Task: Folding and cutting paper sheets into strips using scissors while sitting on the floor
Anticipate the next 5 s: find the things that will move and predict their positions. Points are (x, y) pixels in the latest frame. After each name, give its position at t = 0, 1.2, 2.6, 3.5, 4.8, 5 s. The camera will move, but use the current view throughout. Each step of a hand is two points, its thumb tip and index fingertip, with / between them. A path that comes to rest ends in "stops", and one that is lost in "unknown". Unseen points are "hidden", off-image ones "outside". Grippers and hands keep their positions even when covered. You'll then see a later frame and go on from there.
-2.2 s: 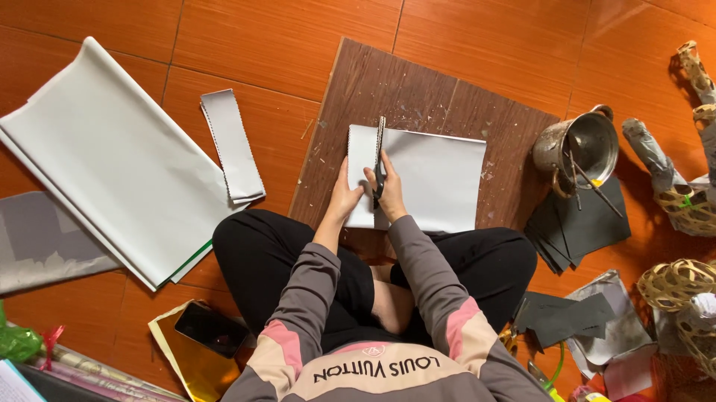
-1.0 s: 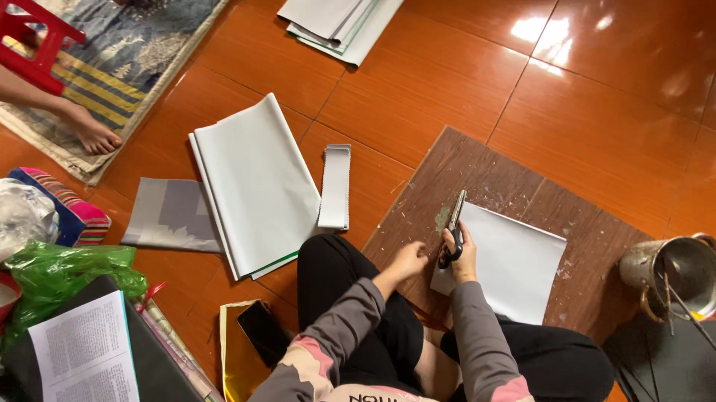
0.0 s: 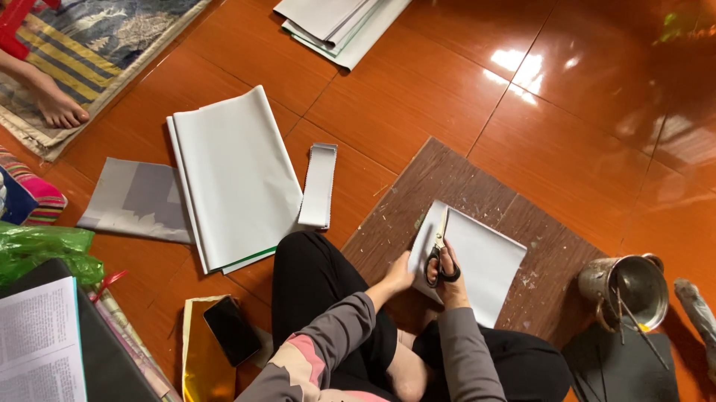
black-handled pinking scissors: (440, 248) (420, 287) (421, 281) (432, 253) stops
folded white paper sheet with purple inside: (472, 264) (449, 229) (450, 257) (457, 265) (470, 275) (470, 275)
white zigzag-edged paper strip: hidden hidden hidden (421, 240) (318, 183) (317, 182)
left hand: (415, 273)/(416, 258) (407, 256)/(393, 225) (410, 261)/(403, 226) (411, 256)/(409, 223) (305, 194)/(294, 166) (336, 191)/(330, 171)
right hand: (442, 248)/(444, 237) (406, 286)/(418, 269) (408, 274)/(425, 261) (418, 245)/(433, 236) (427, 247)/(441, 238) (430, 248)/(444, 239)

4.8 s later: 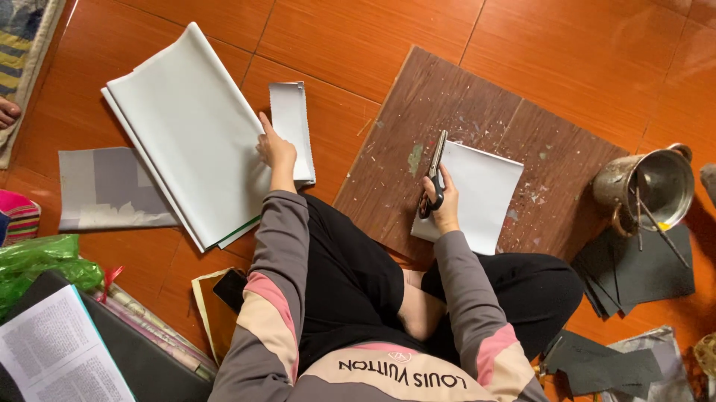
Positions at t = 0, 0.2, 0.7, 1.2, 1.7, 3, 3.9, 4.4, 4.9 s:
black-handled pinking scissors: (434, 176) (433, 177) (437, 171) (441, 175) (416, 236) (414, 224) (405, 224) (410, 207) (413, 212)
folded white paper sheet with purple inside: (474, 197) (474, 197) (476, 194) (471, 182) (410, 138) (431, 161) (423, 179) (432, 191) (435, 191)
left hand: (283, 144)/(262, 115) (315, 133)/(303, 112) (422, 214)/(418, 206) (419, 212)/(417, 183) (393, 171)/(368, 143) (403, 197)/(384, 164) (397, 175)/(383, 144) (396, 185)/(390, 154) (399, 186)/(388, 154)
right hand: (424, 178)/(439, 163) (427, 177)/(442, 164) (434, 171)/(440, 161) (441, 177)/(443, 163) (407, 253)/(409, 223) (400, 224)/(413, 204) (394, 229)/(406, 207) (407, 212)/(410, 198) (393, 214)/(410, 195)

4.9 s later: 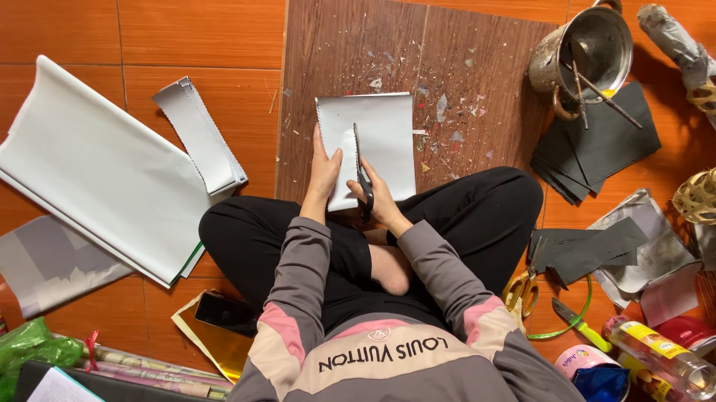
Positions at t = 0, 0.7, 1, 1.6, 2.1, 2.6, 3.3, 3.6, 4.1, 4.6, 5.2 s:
black-handled pinking scissors: (361, 175) (361, 146) (359, 145) (360, 143) (360, 139) (384, 154) (378, 155) (378, 151) (362, 192) (354, 184) (353, 190)
folded white paper sheet with purple inside: (371, 147) (381, 146) (381, 145) (377, 146) (377, 146) (377, 146) (375, 144) (371, 138) (301, 95) (319, 103) (332, 122)
white zigzag-edged paper strip: hidden (342, 149) (338, 147) (246, 127) (190, 140) stops
left hand: (341, 152)/(317, 123) (350, 151)/(324, 120) (349, 150)/(322, 117) (253, 128)/(215, 101) (315, 148)/(316, 139) (348, 181)/(347, 176) (375, 183)/(360, 173) (367, 187)/(355, 171) (323, 140)/(286, 122) (338, 150)/(301, 126) (340, 157)/(308, 132)
right hand: (340, 186)/(353, 158) (339, 157)/(352, 128) (341, 151)/(357, 123) (348, 151)/(358, 126) (345, 151)/(359, 126) (371, 178)/(392, 150) (370, 174)/(388, 151) (366, 169)/(385, 147) (351, 211)/(355, 174) (339, 197)/(347, 165) (335, 199)/(345, 171)

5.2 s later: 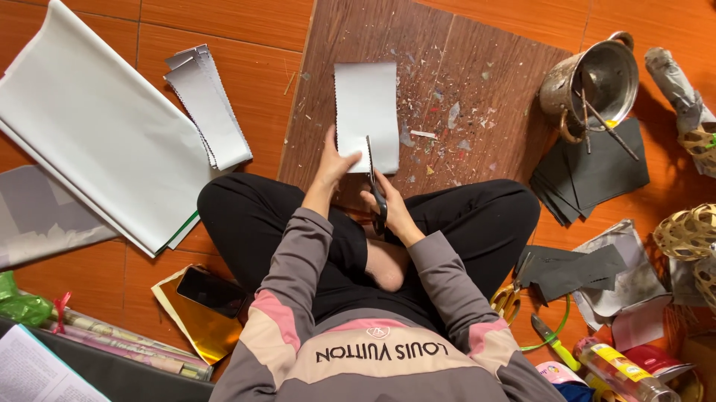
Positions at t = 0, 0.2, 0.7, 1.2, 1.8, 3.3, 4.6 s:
black-handled pinking scissors: (375, 186) (372, 194) (375, 189) (376, 184) (380, 173) (423, 200) (407, 185)
folded white paper sheet with purple inside: (367, 116) (363, 125) (364, 135) (370, 144) (384, 150) (391, 183) (212, 73)
white zigzag-edged paper strip: hidden hidden hidden hidden (360, 149) (201, 93) (180, 93)
left hand: (361, 154)/(331, 124) (351, 143)/(330, 112) (356, 138)/(331, 115) (357, 148)/(337, 119) (364, 153)/(347, 122) (191, 97)/(148, 67) (240, 91)/(202, 48)
right hand: (357, 194)/(368, 167) (358, 202)/(368, 175) (360, 199)/(371, 171) (361, 188)/(374, 164) (363, 174)/(378, 150) (414, 201)/(419, 193) (390, 182)/(390, 190)

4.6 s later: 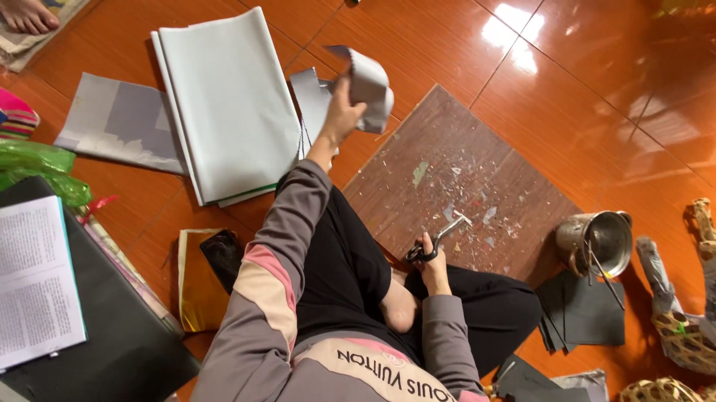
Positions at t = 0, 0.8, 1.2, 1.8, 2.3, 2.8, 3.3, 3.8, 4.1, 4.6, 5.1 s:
black-handled pinking scissors: (434, 241) (431, 235) (435, 238) (437, 245) (437, 246) (440, 245) (441, 243) (435, 241) (468, 239) (532, 380) (536, 367)
folded white paper sheet with purple inside: (368, 87) (323, 111) stops
stack of large folded white sheets: (227, 106) (227, 106) (234, 105) (226, 110) (118, 147) (119, 139) stops
grey patterned sheet: (121, 123) (121, 123) (121, 123) (121, 123) (121, 123) (121, 123) (216, 148) (219, 157) (227, 161) stops
left hand: (368, 109)/(363, 73) (224, 164)/(188, 166) (228, 178)/(210, 176) (199, 176)/(191, 172) (144, 223)/(121, 219) (274, 183)/(270, 177) (233, 189)/(235, 190) (225, 207)/(222, 209) (340, 190)/(335, 190) (372, 214)/(356, 214) (369, 213)/(359, 210)
right hand: (423, 232)/(417, 240) (424, 226)/(419, 236) (427, 227)/(421, 237) (427, 234)/(420, 244) (425, 233)/(419, 244) (429, 235)/(423, 244) (426, 233)/(421, 243) (422, 230)/(416, 240) (449, 233)/(447, 240) (502, 370)/(510, 377) (513, 360)/(497, 357)

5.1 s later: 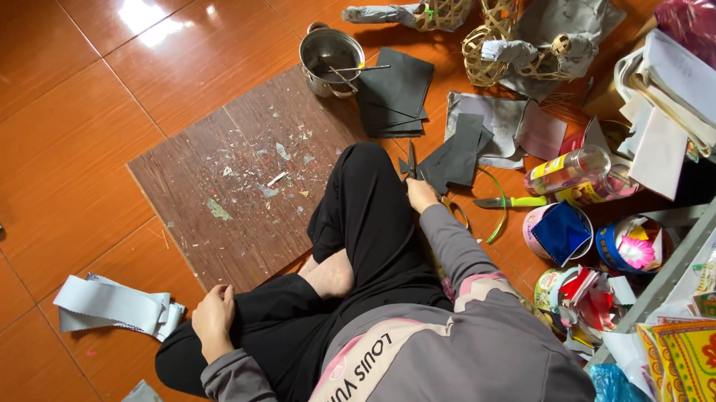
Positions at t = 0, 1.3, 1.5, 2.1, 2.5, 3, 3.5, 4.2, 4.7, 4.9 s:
folded white paper sheet with purple inside: (110, 304) (110, 304) (110, 304) (110, 304) (106, 306) (107, 298) (87, 336) (287, 241) (461, 184) (441, 204)
paper-covered bamboo horse figure: (537, 39) (379, 42) (356, 43) (150, 133) stops
left hand: (230, 287)/(230, 292) (153, 329)/(155, 329) (143, 342)/(143, 338) (142, 336)/(135, 333) (119, 317)/(94, 329) (101, 299)/(59, 320) (81, 356)/(74, 359) (286, 296)/(269, 274) (332, 264)/(337, 243) (332, 257)/(334, 244)

